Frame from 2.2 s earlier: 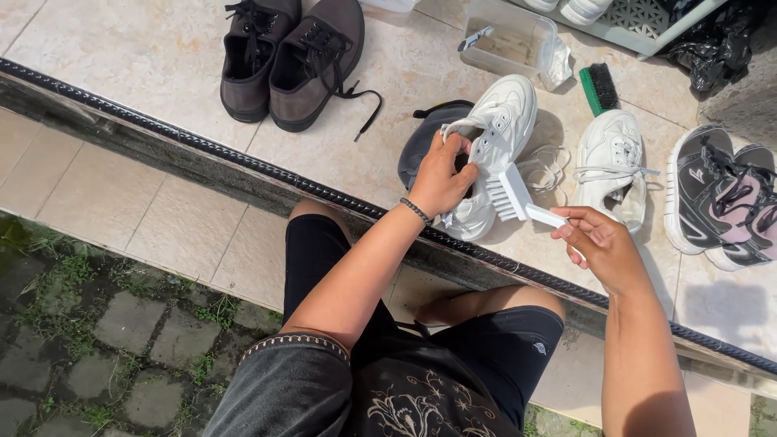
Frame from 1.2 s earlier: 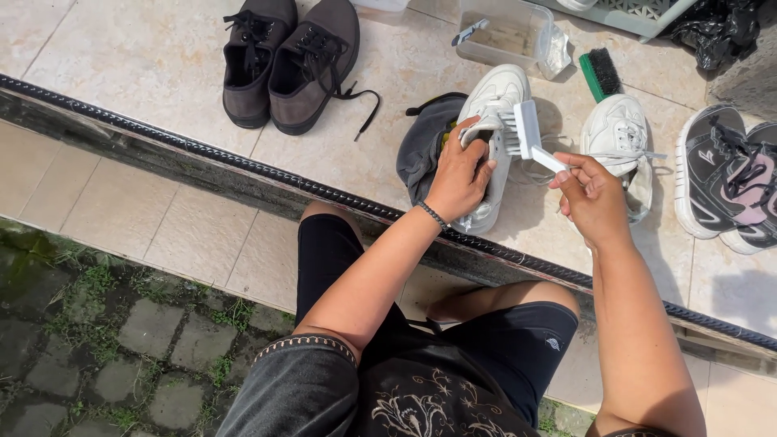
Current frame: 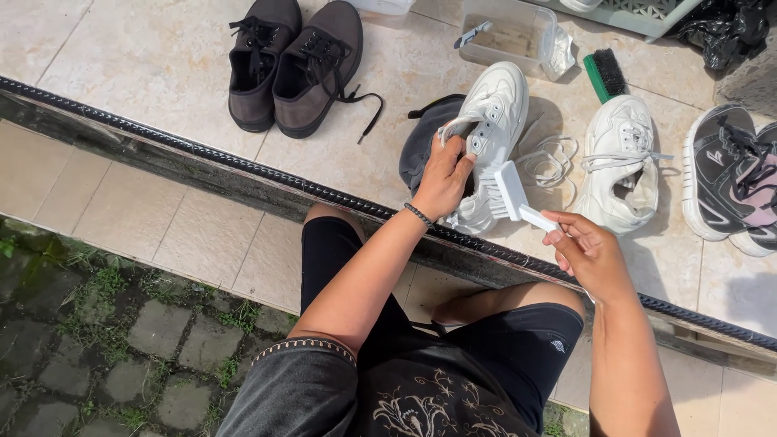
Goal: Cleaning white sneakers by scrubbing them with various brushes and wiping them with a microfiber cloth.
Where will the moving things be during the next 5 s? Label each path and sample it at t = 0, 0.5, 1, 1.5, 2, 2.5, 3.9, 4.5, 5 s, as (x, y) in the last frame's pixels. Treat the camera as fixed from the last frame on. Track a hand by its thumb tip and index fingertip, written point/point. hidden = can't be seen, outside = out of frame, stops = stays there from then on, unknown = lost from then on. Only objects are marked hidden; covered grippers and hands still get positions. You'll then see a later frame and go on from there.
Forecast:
white long-handled scrub brush: (528, 214) (539, 191) (578, 174) (587, 133) (571, 119) (566, 106) (529, 47) (561, 19) (559, 122)
white unlaced sneaker: (487, 143) (491, 152) (498, 158) (495, 155) (493, 156) (491, 145) (495, 143) (503, 149) (502, 154)
left hand: (470, 154)/(463, 160) (495, 160)/(486, 163) (497, 164)/(498, 134) (482, 134)/(495, 144) (486, 164)/(464, 148) (478, 150)/(479, 155) (511, 179)/(514, 169) (520, 186)/(525, 174) (522, 194)/(535, 194)
right hand: (552, 232)/(547, 214) (553, 203)/(549, 188) (586, 188)/(589, 174) (610, 146)/(602, 134) (608, 118)/(596, 114) (594, 118)/(586, 104) (544, 54)/(547, 44) (578, 29)/(579, 24) (576, 122)/(580, 118)

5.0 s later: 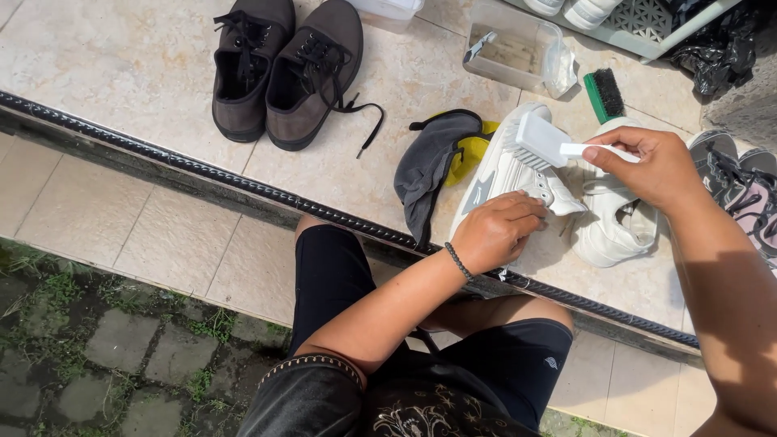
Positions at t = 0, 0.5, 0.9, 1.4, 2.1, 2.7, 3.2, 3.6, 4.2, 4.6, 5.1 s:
white long-handled scrub brush: (568, 149) (561, 162) (585, 127) (580, 118) (587, 110) (593, 117) (560, 175) (554, 202) (556, 217) (559, 186) (589, 88)
white unlaced sneaker: (510, 180) (513, 187) (511, 179) (504, 180) (508, 175) (515, 178) (524, 191) (517, 187) (518, 191) (508, 188) (497, 180)
left hand: (528, 223)/(543, 224) (534, 228)/(547, 233) (531, 228)/(544, 233) (517, 221)/(536, 225) (516, 215)/(533, 226) (526, 220)/(539, 231) (521, 252)/(502, 208) (517, 261)/(476, 191) (517, 258)/(475, 193) (507, 249)/(465, 186) (491, 239)/(466, 186)
right hand: (586, 152)/(588, 147) (574, 159)/(578, 153) (591, 133)/(600, 128) (588, 119)/(597, 116) (597, 116)/(600, 120) (602, 119)/(605, 127) (571, 176)/(576, 179) (567, 201)/(574, 202) (570, 212)/(572, 212) (575, 182)/(576, 185) (585, 111)/(591, 87)

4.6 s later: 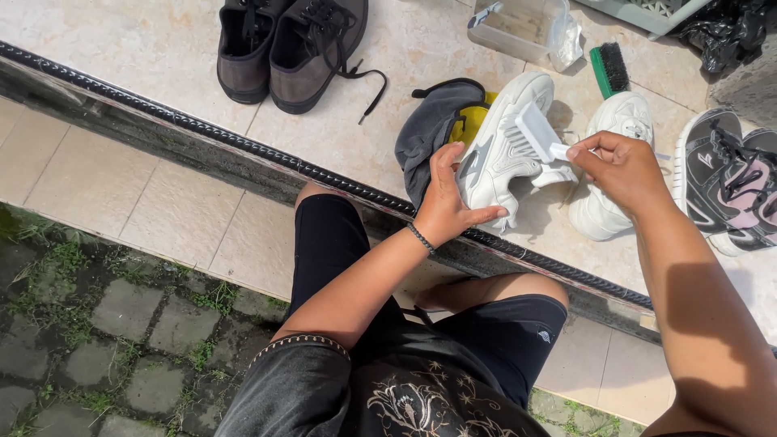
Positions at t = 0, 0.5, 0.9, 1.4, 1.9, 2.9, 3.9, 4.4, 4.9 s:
white long-handled scrub brush: (559, 151) (592, 57) (552, 45) stops
white unlaced sneaker: (507, 152) (498, 144) (492, 143) (492, 143) (492, 143) (487, 153) (481, 199) (481, 199) (475, 192)
yellow and gray microfiber cloth: (437, 127) (437, 127) (437, 127) (437, 127) (434, 118) (466, 77) (589, 103) (488, 130) (482, 134)
left hand: (504, 212)/(464, 147) (488, 201)/(466, 149) (446, 156)/(451, 142) (444, 160)/(449, 141) (442, 148)/(430, 118) (464, 25)/(466, 44) (479, 36)/outside (455, 101)/(455, 75) (471, 112)/(477, 76)
right hand: (575, 147)/(575, 150) (589, 77)/(596, 52) (553, 54)/(562, 37) (558, 20)/(563, 13) (567, 99)/(573, 87) (508, 175)/(519, 137) (713, 122)/(713, 80) (530, 100)/(534, 74) (484, 99)/(485, 74)

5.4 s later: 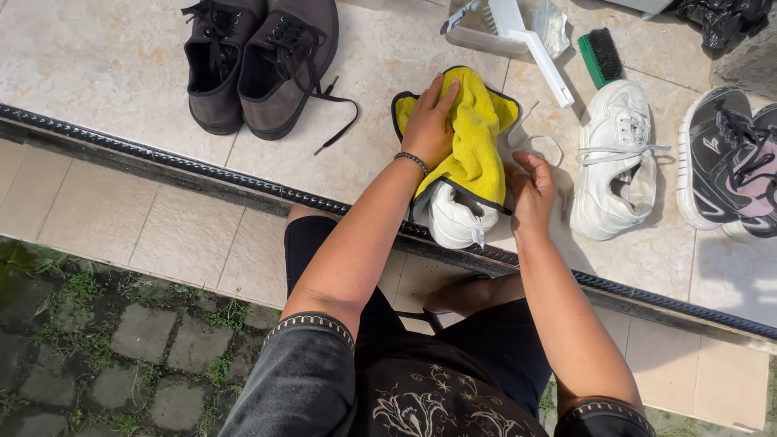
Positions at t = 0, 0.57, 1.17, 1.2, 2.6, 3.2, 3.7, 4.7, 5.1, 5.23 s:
loose white shoelace: (541, 151) (557, 140) (552, 159) stops
left hand: (456, 118)/(456, 80) (448, 117)/(458, 84) (454, 100)/(447, 72) (455, 99)/(448, 72) (434, 101)/(432, 77) (443, 87)/(438, 81) (447, 93)/(442, 89) (449, 96)/(449, 83) (447, 99)/(453, 82) (451, 97)/(452, 90)
right hand: (524, 170)/(523, 154) (524, 143)/(524, 132) (456, 108)/(471, 74) (459, 106)/(472, 74) (453, 96)/(464, 74) (459, 93)/(463, 81) (457, 95)/(462, 87) (473, 118)/(474, 102) (465, 106)/(476, 78) (463, 103)/(470, 76)

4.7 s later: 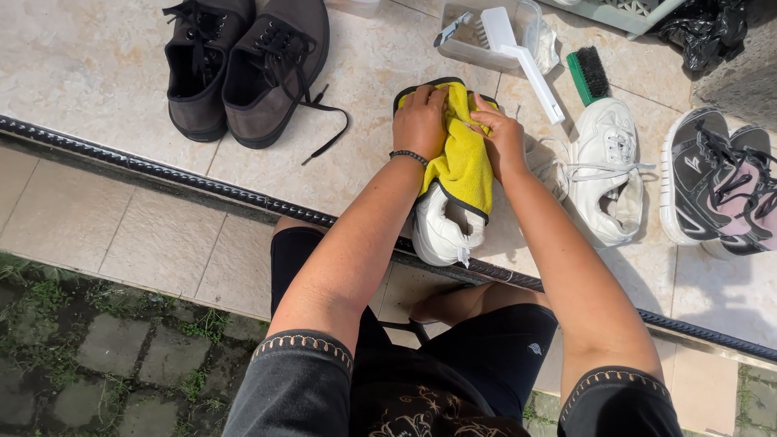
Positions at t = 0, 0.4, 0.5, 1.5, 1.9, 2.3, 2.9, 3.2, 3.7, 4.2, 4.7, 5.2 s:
left hand: (444, 104)/(444, 91) (442, 107)/(448, 90) (446, 105)/(446, 98) (447, 112)/(453, 94) (447, 110)/(452, 105) (441, 112)/(438, 92) (432, 103)/(433, 101) (428, 100)/(428, 83) (436, 108)/(436, 103) (443, 109)/(447, 95) stops
right hand: (467, 127)/(468, 111) (460, 115)/(471, 88) (458, 112)/(466, 84) (464, 121)/(470, 94) (490, 123)/(485, 107) (456, 102)/(449, 81) (456, 100)/(450, 83) (458, 100)/(454, 91) (463, 102)/(459, 90) (465, 107)/(465, 85) (483, 132)/(484, 128) (481, 124)/(480, 110)

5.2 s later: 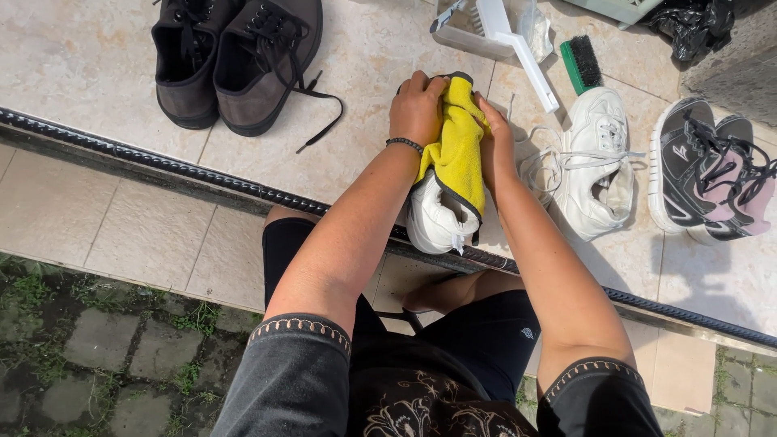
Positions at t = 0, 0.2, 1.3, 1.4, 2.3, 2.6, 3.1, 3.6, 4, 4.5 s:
white unlaced sneaker: (442, 206) (442, 209) (439, 220) (439, 220) (442, 222) (444, 223) (441, 229) (440, 219) (441, 192) (442, 192)
left hand: (437, 99)/(446, 81) (438, 102)/(445, 83) (416, 136)/(430, 117) (436, 148)/(421, 119) (451, 195)/(437, 157) (437, 167)/(439, 154) (475, 200)/(446, 157) (449, 155)/(436, 142) (460, 205)/(446, 137) (434, 179)/(450, 138)
right hand: (476, 112)/(475, 98) (481, 146)/(479, 127) (507, 169)/(507, 145) (505, 162)/(513, 135) (471, 144)/(475, 157) (485, 156)/(485, 161) (468, 153)/(478, 139) (502, 148)/(502, 151) (449, 155)/(453, 133) (468, 168)/(486, 148)

